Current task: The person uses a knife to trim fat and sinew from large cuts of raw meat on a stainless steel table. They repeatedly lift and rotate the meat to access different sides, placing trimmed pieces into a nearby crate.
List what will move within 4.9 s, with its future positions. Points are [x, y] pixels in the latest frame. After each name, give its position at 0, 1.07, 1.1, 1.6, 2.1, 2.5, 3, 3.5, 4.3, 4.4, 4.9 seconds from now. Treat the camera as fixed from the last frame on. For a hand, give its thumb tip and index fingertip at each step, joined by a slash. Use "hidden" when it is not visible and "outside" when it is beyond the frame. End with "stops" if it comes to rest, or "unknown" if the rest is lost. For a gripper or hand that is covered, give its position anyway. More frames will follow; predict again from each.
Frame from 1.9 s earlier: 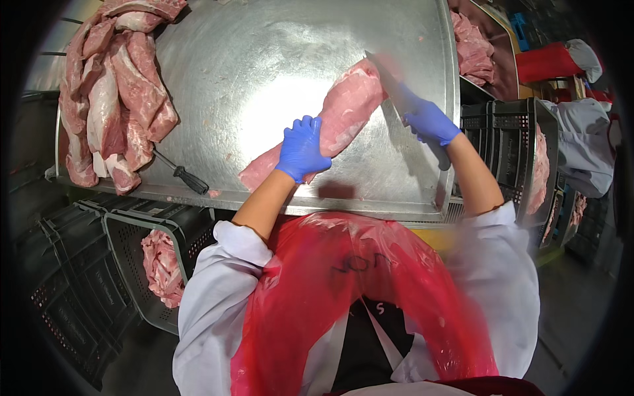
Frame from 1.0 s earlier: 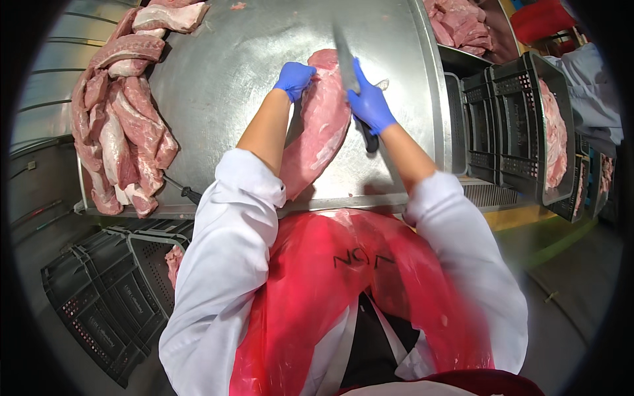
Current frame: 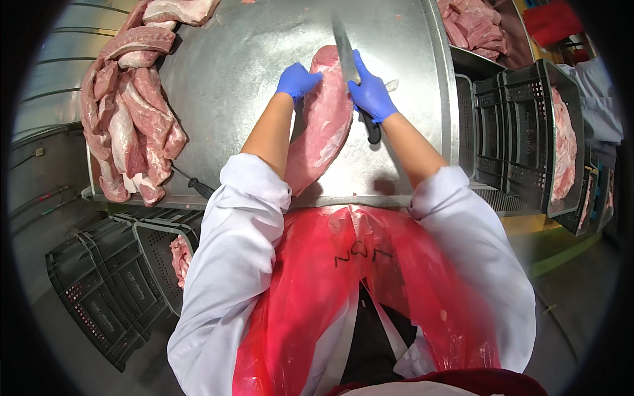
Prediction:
large black-handled knife: [353, 79] [322, 95] [324, 94] [354, 104] [319, 87] [344, 108] [317, 84] [326, 105] [324, 111] [321, 103] [331, 120]
lean pink pork loin: [323, 127] [315, 148] [315, 148] [324, 139] [319, 141] [326, 140] [322, 134] [322, 135] [311, 145] [311, 145] [304, 123]
small fatty meat scrap: hidden hidden hidden hidden hidden [287, 91] [291, 82] [298, 74] [150, 238] [160, 268] hidden
left hand: [318, 77]/[309, 78] [311, 58]/[313, 63] [312, 54]/[313, 60] [311, 85]/[309, 89] [309, 74]/[311, 78] [284, 95]/[280, 99] [298, 85]/[297, 88] [302, 76]/[297, 80] [141, 244]/[138, 237] [161, 268]/[162, 265] [305, 154]/[283, 130]
right hand: [351, 85]/[357, 51] [326, 111]/[332, 80] [325, 108]/[333, 78] [352, 113]/[360, 78] [321, 92]/[316, 65] [348, 120]/[339, 84] [317, 90]/[316, 61] [319, 102]/[312, 83] [339, 119]/[318, 95] [334, 109]/[315, 86] [353, 131]/[328, 108]

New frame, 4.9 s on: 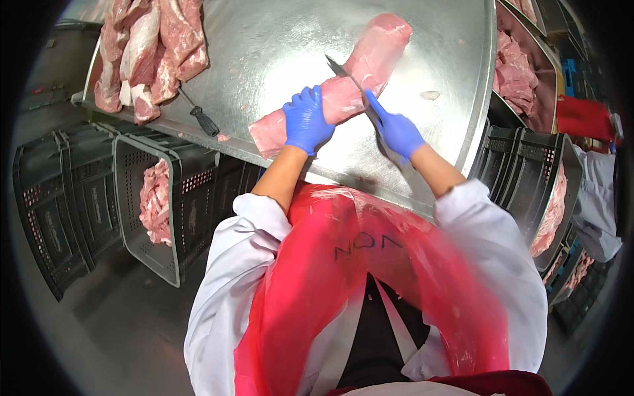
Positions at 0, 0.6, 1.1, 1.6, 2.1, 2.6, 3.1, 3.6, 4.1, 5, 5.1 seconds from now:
large black-handled knife: [367, 103] [377, 149] [444, 173] [443, 182] [441, 171] [424, 147] [379, 177] [334, 68] [384, 117] [384, 139] [360, 101]
lean pink pork loin: [342, 94] [370, 46] [391, 32] [429, 53] hidden hidden hidden hidden hidden hidden hidden
cut half of pork loin: hidden [275, 109] [352, 69] [433, 15] hidden hidden hidden hidden hidden hidden hidden
black-handled honing steel: [196, 110] [196, 110] [196, 110] [196, 110] [197, 109] [246, 161] [323, 155] [312, 159] [252, 183] [279, 198] [316, 200]
left hand: [328, 125]/[317, 93] [284, 101]/[280, 84] [392, 47]/[374, 17] [436, 28]/[430, 24] [243, 96]/[212, 97] [260, 176]/[259, 175] [321, 166]/[314, 163] [317, 167]/[320, 179] [275, 184]/[280, 194] [290, 198]/[279, 188] [320, 197]/[311, 186]
right hand: [383, 121]/[370, 91] [386, 162]/[379, 136] [438, 187]/[456, 164] [433, 201]/[455, 182] [437, 196]/[453, 173] [421, 175]/[427, 158] [399, 203]/[390, 167] [340, 96]/[343, 61] [407, 137]/[393, 115] [399, 158]/[401, 156] [373, 129]/[375, 138]

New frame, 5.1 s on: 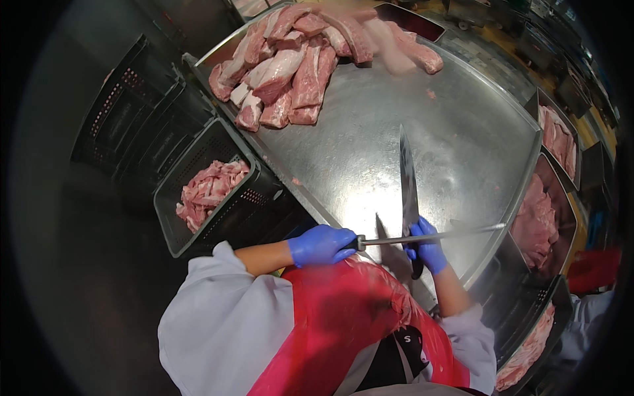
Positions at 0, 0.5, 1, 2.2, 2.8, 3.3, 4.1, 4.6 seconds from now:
large black-handled knife: [410, 203] [429, 239] [420, 219] [432, 234] [430, 225] [428, 219] [433, 228] [435, 249]
black-handled honing steel: [360, 243] [300, 193] [285, 147] stops
long thin metal rod: hidden hidden hidden outside [188, 105] [81, 106] hidden hidden
long pork loin with fat cap: [349, 29] [349, 29] [349, 29] [349, 29] [349, 29] [349, 29] [349, 29] [361, 35]
left hand: [353, 253]/[349, 244] [307, 200]/[309, 203] [287, 107]/[278, 107] outside [171, 152]/[173, 163] [63, 151]/[62, 161] [254, 27]/[249, 20] [371, 42]/[352, 42]
right hand: [410, 226]/[408, 234] [429, 253]/[425, 254] [418, 226]/[416, 228] [430, 240]/[426, 242] [433, 224]/[429, 227] [428, 215]/[425, 215] [429, 232]/[427, 233] [425, 253]/[426, 255]

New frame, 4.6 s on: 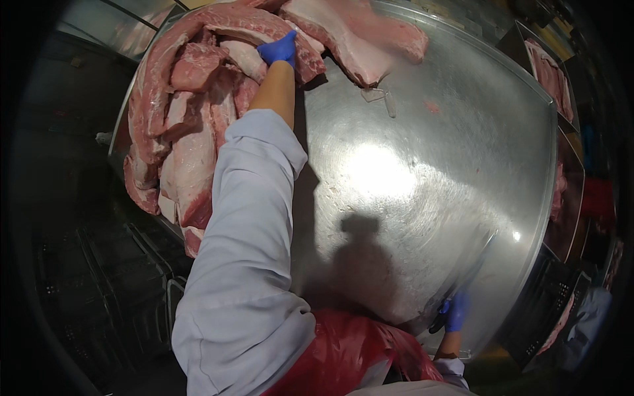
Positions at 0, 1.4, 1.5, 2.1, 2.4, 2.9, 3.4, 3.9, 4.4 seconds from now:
large black-handled knife: [464, 284] [478, 268] [479, 266] [493, 194] [491, 185] [474, 226] [461, 240] [451, 254] [428, 284]
long pork loin with fat cap: [272, 32] [438, 246] [439, 245] [451, 239] [454, 239] [447, 237] [442, 214] [450, 230] [445, 230]
left hand: [293, 36]/[263, 47] [447, 241]/[451, 208] [450, 239]/[452, 207] [456, 224]/[474, 184] [459, 225]/[477, 185] [459, 217]/[472, 179] [462, 197]/[469, 158] [437, 237]/[451, 204] [442, 232]/[453, 201]
right hand: [455, 293]/[456, 293] [469, 273]/[469, 268] [471, 270]/[472, 265] [491, 201]/[502, 176] [490, 190]/[503, 165] [472, 231]/[485, 207] [460, 249]/[474, 219] [451, 255]/[466, 224] [424, 289]/[442, 263]

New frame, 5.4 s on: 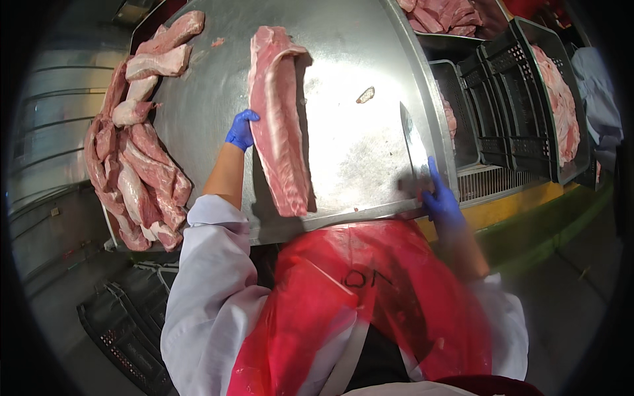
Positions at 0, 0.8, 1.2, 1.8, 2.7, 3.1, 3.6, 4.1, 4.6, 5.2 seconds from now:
large black-handled knife: [416, 163] [316, 73] [314, 113] [353, 196] [297, 222] [272, 239] [289, 74] [334, 86] [271, 110] [305, 139]
long pork loin with fat cap: [277, 121] [297, 145] [298, 148] [296, 146] [285, 159] [280, 164] [295, 148] [292, 144] [309, 147] [302, 144]
long strip of meat and sinew: [287, 59] [272, 97] [280, 104] [209, 199] [256, 218] [159, 270] [209, 295] hidden hidden hidden
left hand: [261, 112]/[269, 106] [278, 78]/[277, 67] [269, 78]/[271, 72] [146, 195]/[144, 187] [234, 213]/[233, 202] [151, 306]/[143, 296] [208, 307]/[193, 299] [247, 173]/[235, 148] [245, 175]/[223, 165] [235, 177]/[224, 172]
right hand: [427, 195]/[433, 159] [314, 76]/[312, 48] [325, 117]/[299, 98] [381, 188]/[340, 179] [298, 219]/[272, 203] [289, 240]/[261, 226] [277, 80]/[261, 60] [338, 97]/[332, 63] [272, 118]/[251, 101] [323, 150]/[295, 129]

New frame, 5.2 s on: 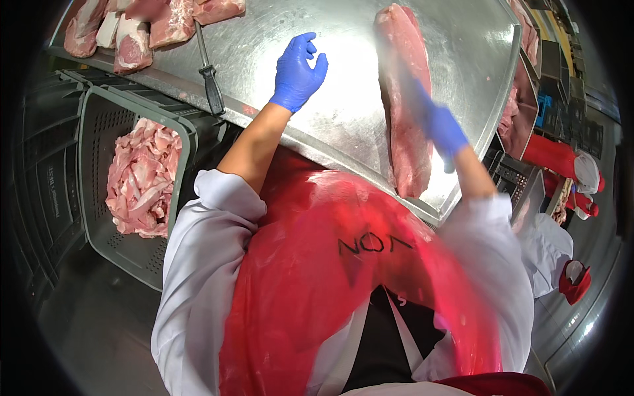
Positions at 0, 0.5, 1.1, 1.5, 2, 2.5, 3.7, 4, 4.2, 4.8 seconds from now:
large black-handled knife: [416, 99] [423, 83] [389, 112] [407, 90] [433, 155] [448, 179] [446, 88] [450, 116] [454, 120] [453, 89]
long pork loin with fat cap: [408, 99] [404, 99] [406, 85] [404, 91] [404, 91] [384, 72] [404, 69] [417, 76] [411, 66] [429, 84]
small pink meat trimming: hidden hidden [372, 73] [346, 27] hidden hidden hidden hidden hidden hidden
left hand: [323, 56]/[316, 39] [386, 62]/[378, 69] [368, 63]/[372, 69] [351, 26]/[347, 23] [146, 104]/[129, 88] [386, 71]/[371, 20] [374, 73]/[389, 44] [403, 82]/[413, 57] [438, 86]/[437, 74] [441, 66]/[433, 59]
right hand: [421, 120]/[417, 85] [423, 94]/[437, 62] [396, 140]/[400, 107] [404, 111]/[426, 83] [425, 155]/[451, 148] [442, 180]/[461, 173] [442, 91]/[457, 85] [444, 115]/[461, 115] [450, 118]/[467, 120] [447, 95]/[463, 81]

